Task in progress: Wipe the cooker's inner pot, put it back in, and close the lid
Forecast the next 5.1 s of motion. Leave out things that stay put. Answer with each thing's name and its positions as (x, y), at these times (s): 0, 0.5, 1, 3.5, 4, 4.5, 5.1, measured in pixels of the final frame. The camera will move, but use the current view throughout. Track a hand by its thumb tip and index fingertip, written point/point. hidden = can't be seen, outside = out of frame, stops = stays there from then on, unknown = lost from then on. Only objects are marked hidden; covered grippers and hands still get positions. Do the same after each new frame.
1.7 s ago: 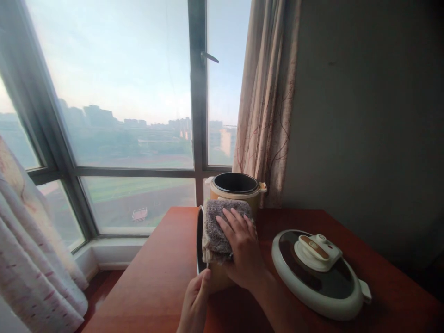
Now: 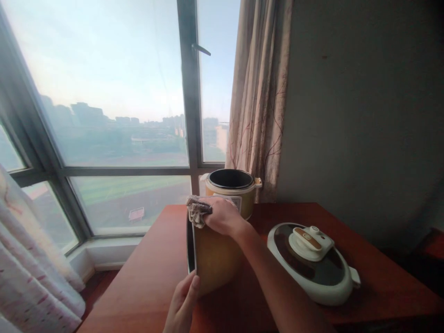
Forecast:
gold inner pot with black interior: (214, 252) (213, 250) (209, 248) hidden (211, 235) (213, 253) (213, 247)
gray folded towel: (201, 210) (201, 208) (221, 249) (223, 251) (223, 272) (203, 209) (202, 204)
left hand: (198, 281)/(202, 279) (192, 289)/(198, 289) (201, 296)/(209, 297) unknown
right hand: (201, 214)/(195, 210) (201, 215)/(200, 200) (216, 280)/(213, 242) (224, 284)/(214, 246) (212, 309)/(208, 268) (203, 212)/(200, 207) (203, 209)/(200, 203)

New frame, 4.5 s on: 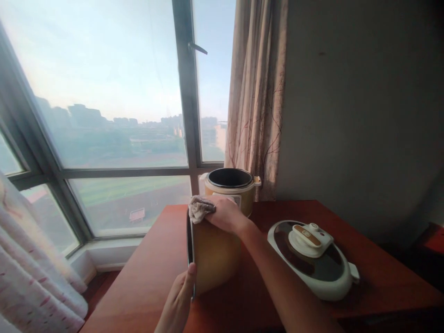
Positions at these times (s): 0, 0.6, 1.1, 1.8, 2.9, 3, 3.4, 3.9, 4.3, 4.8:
gold inner pot with black interior: (214, 252) (213, 246) (212, 246) (211, 247) (210, 246) (210, 247) (208, 235) (213, 246) (217, 258) (217, 253)
gray folded towel: (203, 209) (201, 204) (215, 243) (212, 239) (200, 209) (203, 210) (216, 262) (218, 247) (197, 208) (196, 207)
left hand: (193, 268)/(200, 285) (191, 287)/(200, 287) (193, 273)/(202, 279) (191, 267)/(198, 279) (188, 282)/(193, 288) (188, 281)/(193, 287) (192, 279)/(200, 282) unknown
right hand: (203, 212)/(199, 207) (203, 209)/(200, 203) (211, 278)/(203, 238) (205, 264)/(199, 229) (202, 219)/(199, 199) (203, 224)/(200, 200) (207, 296)/(202, 258) (208, 275)/(203, 241) (200, 213)/(200, 211) (197, 214)/(198, 208)

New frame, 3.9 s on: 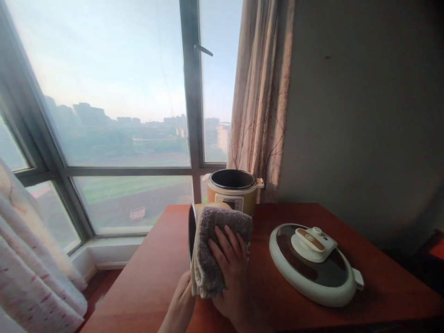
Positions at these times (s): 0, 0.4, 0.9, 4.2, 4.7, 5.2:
gold inner pot with black interior: (215, 248) (220, 259) (219, 254) (216, 258) (213, 254) (214, 245)
gray folded towel: (221, 249) (200, 209) (199, 207) (205, 213) (214, 229) (223, 271)
right hand: (210, 276)/(206, 242) (203, 214)/(202, 211) (200, 214)/(201, 209) (204, 219)/(202, 211) (205, 257)/(203, 220) (212, 307)/(213, 267)

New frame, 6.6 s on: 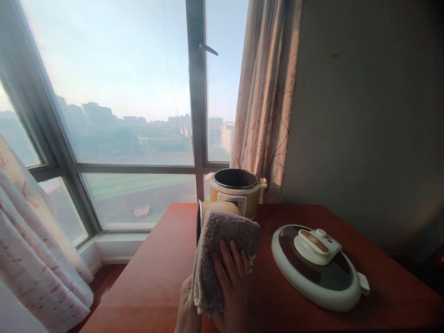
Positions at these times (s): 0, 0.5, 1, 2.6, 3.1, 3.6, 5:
gold inner pot with black interior: (217, 235) (192, 244) (199, 251) (204, 251) (206, 254) (211, 255) (213, 254)
gray folded towel: (224, 259) (217, 273) (248, 243) (250, 256) (243, 217) (228, 213) (234, 249)
left hand: (207, 275)/(213, 273) (169, 264)/(194, 249) (165, 270)/(170, 251) (183, 265)/(185, 253) (181, 273)/(186, 269) (188, 274)/(193, 270) (207, 278)/(208, 273)
right hand: (210, 294)/(212, 254) (203, 301)/(215, 277) (245, 245)/(241, 233) (244, 267)/(243, 250) (246, 209)/(235, 207) (227, 219)/(223, 206) (212, 280)/(213, 240)

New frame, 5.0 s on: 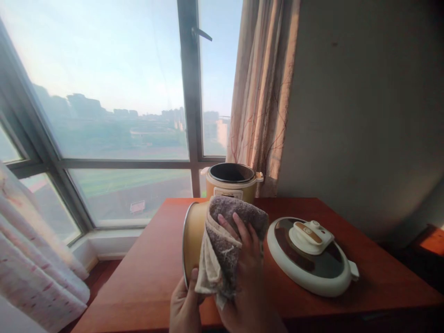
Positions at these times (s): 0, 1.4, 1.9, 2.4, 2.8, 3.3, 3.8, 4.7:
gold inner pot with black interior: (208, 248) (218, 246) (210, 244) (198, 238) (192, 235) (201, 234) (230, 241) (233, 249)
gray folded towel: (230, 244) (258, 244) (258, 254) (243, 269) (245, 271) (239, 270) (236, 265) (236, 265)
left hand: (203, 273)/(204, 267) (218, 279)/(213, 275) (211, 276)/(207, 273) (201, 266)/(197, 268) (194, 265)/(189, 268) (204, 271)/(198, 282) (226, 283)/(223, 291) (200, 223)/(193, 242)
right hand: (207, 274)/(208, 234) (261, 239)/(249, 236) (271, 246)/(259, 237) (256, 252)/(242, 253) (257, 262)/(254, 261) (244, 254)/(242, 250) unknown

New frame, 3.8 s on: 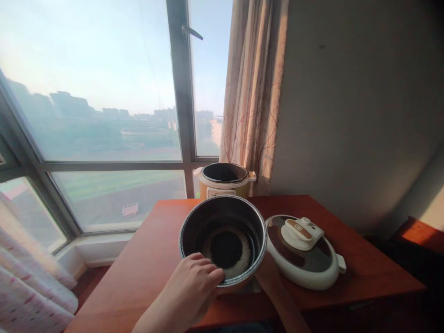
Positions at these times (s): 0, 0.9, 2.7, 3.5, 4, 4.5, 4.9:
gold inner pot with black interior: (223, 242) (226, 250) (227, 157) (224, 167) (222, 178) (224, 179) (226, 183)
gold and white cooker body: (225, 184) (225, 184) (225, 184) (217, 193) (217, 201) (219, 204) (221, 210)
left hand: (219, 285)/(216, 293) (192, 225)/(185, 244) (207, 149)/(206, 153) (203, 166)/(204, 162) (202, 178)/(203, 176) (203, 178)/(204, 175) (202, 179)/(207, 177)

